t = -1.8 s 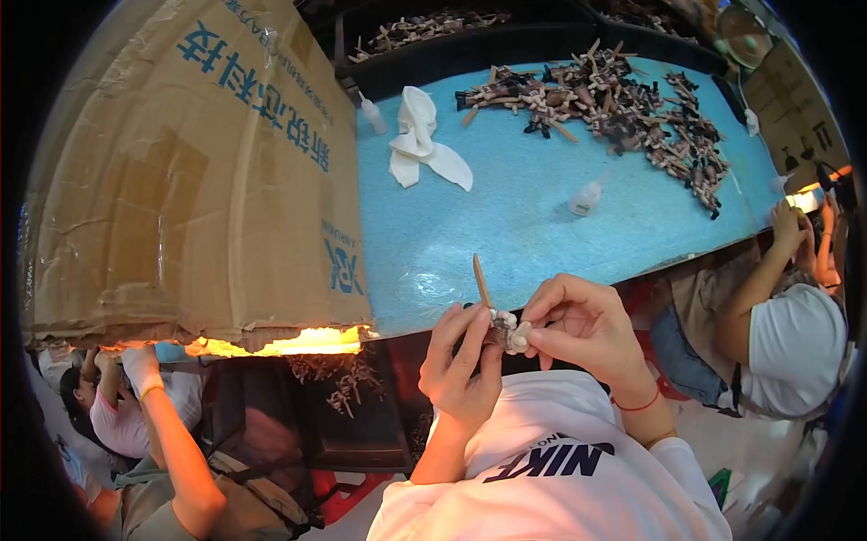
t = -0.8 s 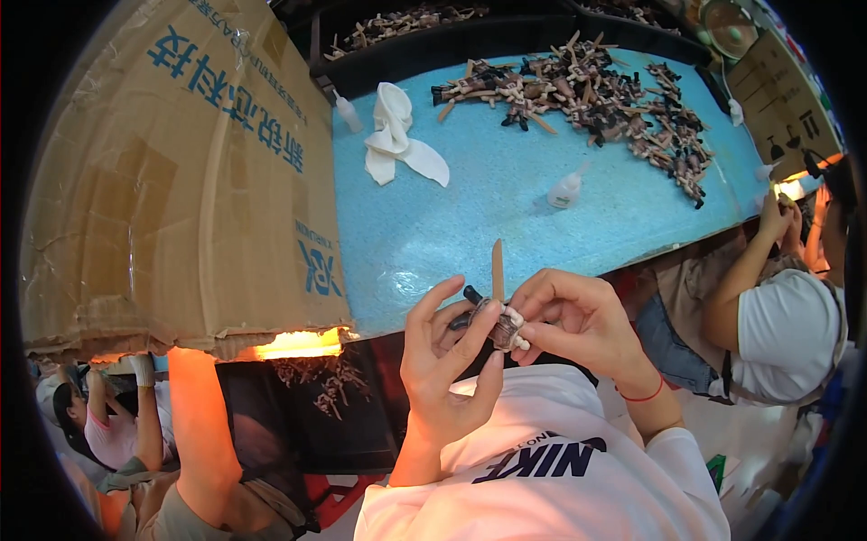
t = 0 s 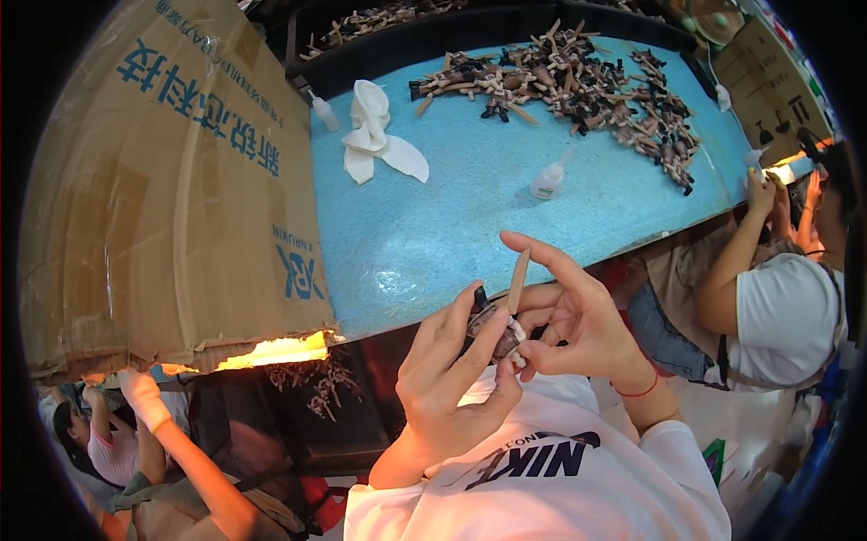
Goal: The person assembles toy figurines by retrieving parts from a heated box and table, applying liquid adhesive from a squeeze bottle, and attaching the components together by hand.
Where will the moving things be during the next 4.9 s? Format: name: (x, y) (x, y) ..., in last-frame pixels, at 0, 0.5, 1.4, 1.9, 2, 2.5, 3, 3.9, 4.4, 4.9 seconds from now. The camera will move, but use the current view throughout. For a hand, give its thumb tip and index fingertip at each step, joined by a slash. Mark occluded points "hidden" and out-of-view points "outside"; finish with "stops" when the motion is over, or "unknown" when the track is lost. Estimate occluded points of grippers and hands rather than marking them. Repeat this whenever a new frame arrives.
brown toy figurine with sword: (503, 335) (497, 332) (482, 311) (488, 321) (486, 323) (490, 323) (497, 334) (507, 332) (520, 326) (526, 328)
left hand: (497, 362)/(505, 311) (488, 358)/(497, 312) (434, 314)/(481, 286) (426, 310)/(486, 299) (422, 312)/(477, 303) (427, 327)/(493, 305) (521, 373)/(490, 294) (512, 350)/(504, 292) (534, 343)/(522, 289) (514, 353)/(526, 293)
right hand: (524, 352)/(506, 241) (516, 349)/(507, 236) (507, 334)/(514, 285) (517, 345)/(522, 302) (515, 342)/(520, 302) (509, 332)/(518, 301) (522, 357)/(529, 251) (529, 346)/(526, 234) (539, 341)/(540, 223) (545, 347)/(558, 217)

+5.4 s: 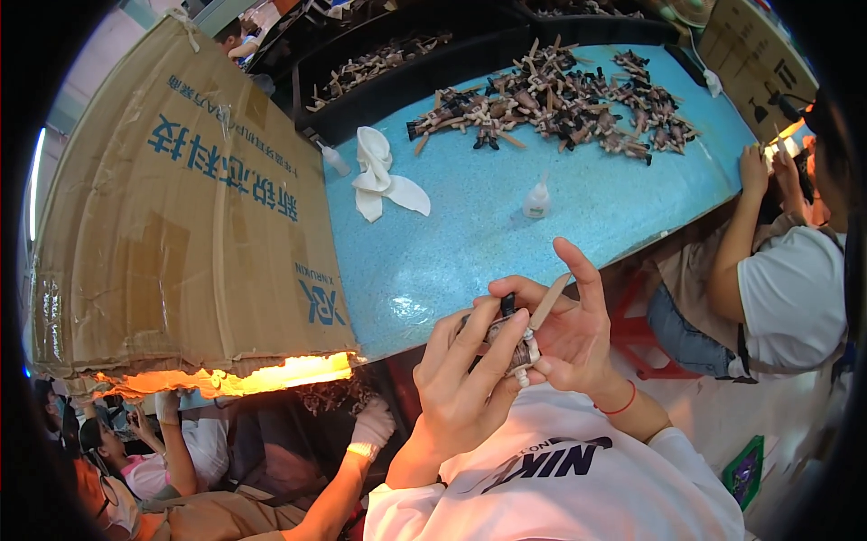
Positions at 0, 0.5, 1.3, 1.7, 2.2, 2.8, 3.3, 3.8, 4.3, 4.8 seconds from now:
brown toy figurine with sword: (515, 344) (509, 347) (498, 357) (502, 343) (498, 329) (499, 339) (500, 324) (479, 266) (467, 231) (361, 64)
left hand: (511, 370)/(516, 313) (519, 366)/(509, 312) (457, 385)/(517, 327) (443, 343)/(515, 332) (432, 316)/(502, 291) (459, 356)/(515, 314) (534, 349)/(499, 282) (399, 250)/(489, 231) (407, 225)/(463, 203) (346, 57)/(369, 62)
right hand: (527, 368)/(556, 235) (523, 373)/(549, 244) (520, 383)/(537, 279) (515, 376)/(514, 310) (504, 384)/(520, 290) (518, 380)/(532, 279) (523, 358)/(529, 279) (533, 355)/(532, 290) (536, 355)/(532, 301) (545, 369)/(536, 327)

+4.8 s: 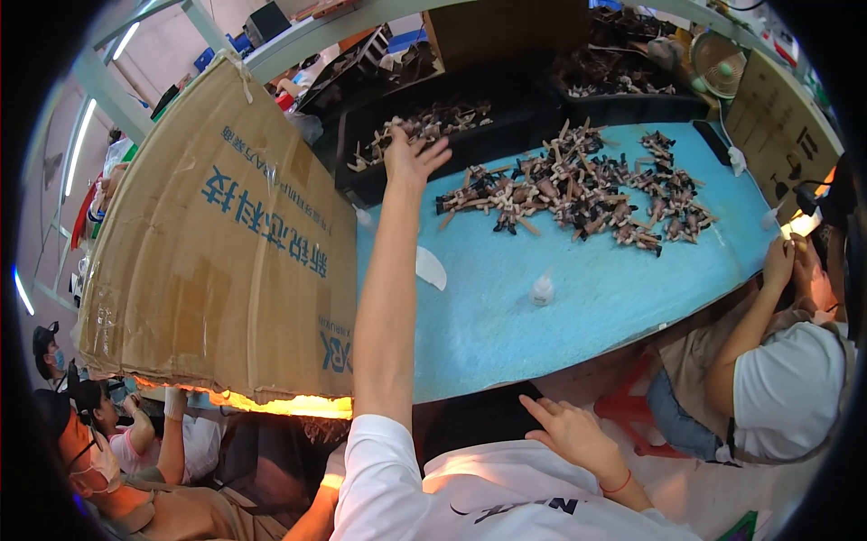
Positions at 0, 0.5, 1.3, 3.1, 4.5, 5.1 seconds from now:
brown toy figurine with sword: hidden hidden hidden hidden (540, 372) (489, 406)
left hand: (393, 124)/(414, 129) (480, 350)/(480, 341) (286, 330)/(282, 322) (459, 351)/(459, 344) (528, 374)/(540, 358) (472, 404)/(489, 393)
right hand: (530, 439)/(529, 400) (532, 431)/(529, 391) (482, 455)/(464, 422) (589, 323)/(588, 314) (537, 391)/(551, 366) (556, 309)/(567, 279)

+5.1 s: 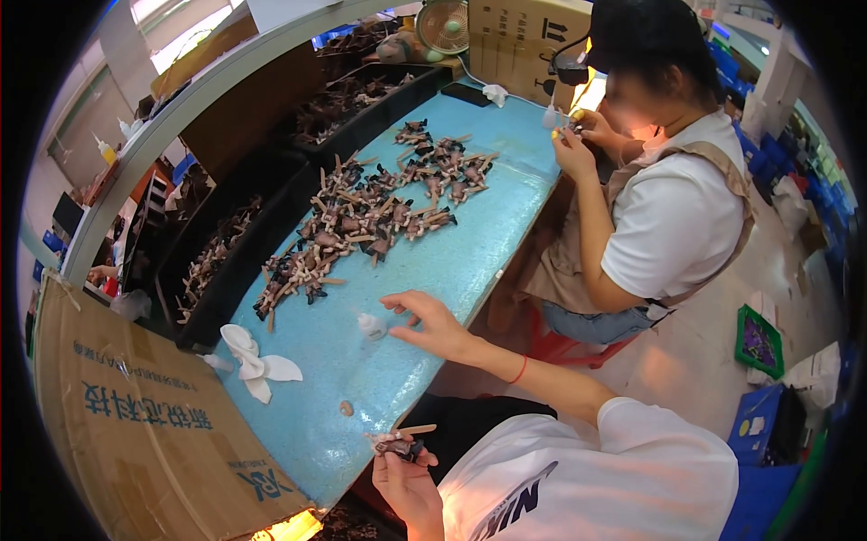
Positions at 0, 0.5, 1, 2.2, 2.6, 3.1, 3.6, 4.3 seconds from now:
brown toy figurine with sword: (398, 446) (423, 428) (433, 402) (403, 411) (395, 408) (383, 424) (376, 424) (392, 433)
white glue squeeze bottle: (371, 326) (371, 326) (369, 327) (415, 315) (464, 325) (446, 376) (456, 371) (476, 418)
left hand: (382, 455)/(389, 436) (411, 439)/(425, 430) (422, 411)/(435, 405) (394, 425)/(403, 411) (393, 421)/(393, 401) (368, 443)/(386, 416) (370, 442)/(389, 420) (398, 445)/(382, 430)
right hand: (395, 332)/(385, 303) (370, 343)/(358, 305) (362, 348)/(359, 326) (403, 339)/(391, 311) (469, 334)/(453, 316) (460, 374)/(446, 360) (468, 374)/(460, 355) (478, 436)/(475, 397)

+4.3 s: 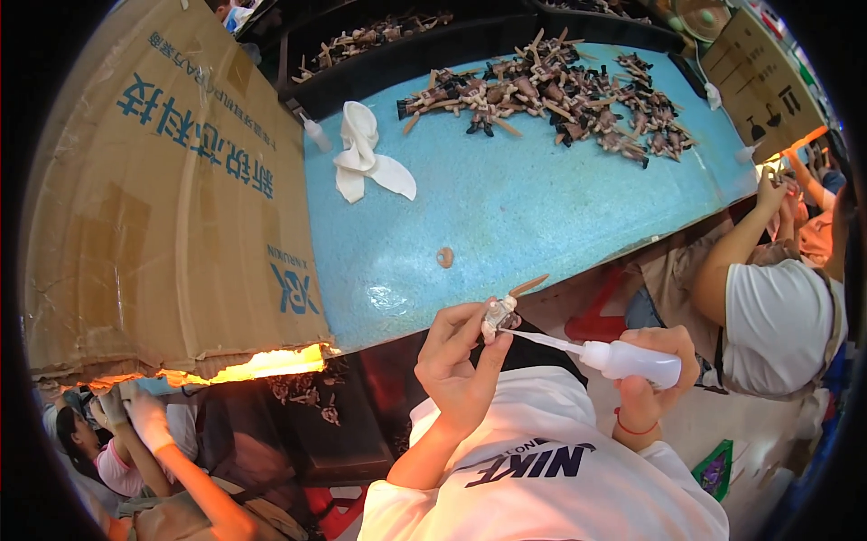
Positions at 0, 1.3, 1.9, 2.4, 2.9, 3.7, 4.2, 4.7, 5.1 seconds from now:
brown toy figurine with sword: (501, 318) (495, 323) (495, 327) (494, 329) (492, 331) (494, 329) (491, 329) (490, 330) (482, 327)
white glue squeeze bottle: (634, 364) (619, 378) (624, 369) (626, 372) (625, 368) (611, 379) (615, 377) (618, 376) (652, 331)
right hand: (616, 382)/(634, 340) (586, 398)/(618, 358) (589, 388)/(621, 349) (589, 388)/(622, 354) (588, 386)/(620, 349) (574, 400)/(605, 362) (579, 396)/(609, 360) (585, 395)/(613, 358) (651, 364)/(641, 328)

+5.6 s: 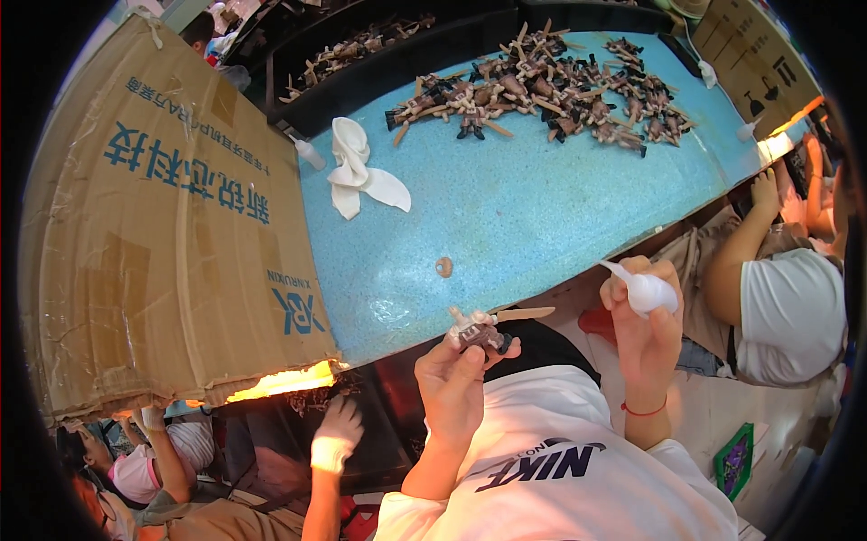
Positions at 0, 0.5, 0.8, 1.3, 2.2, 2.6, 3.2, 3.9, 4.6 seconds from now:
brown toy figurine with sword: (478, 334) (476, 338) (453, 337) (379, 333) (429, 328) (435, 334) (436, 336) (449, 344) (472, 357)
white glue squeeze bottle: (649, 293) (595, 227) (554, 193) (538, 195) stops
small round beige toy part: (444, 266) (444, 266) (444, 266) (444, 266) (456, 345) (453, 340) (453, 339) (468, 349) (493, 364)
left hand: (471, 354)/(482, 329) (483, 355)/(473, 333) (464, 352)/(454, 332) (383, 348)/(374, 329) (430, 342)/(412, 324) (430, 345)/(414, 328) (440, 344)/(423, 328) (436, 355)/(429, 324) (472, 377)/(455, 332)
right hand: (660, 309)/(641, 270) (598, 241)/(606, 204) (551, 208)/(566, 174) (484, 271)/(467, 262) (469, 342)/(450, 320) (459, 338)/(460, 312) (457, 335)/(466, 309) (474, 347)/(466, 323) (493, 368)/(473, 323)

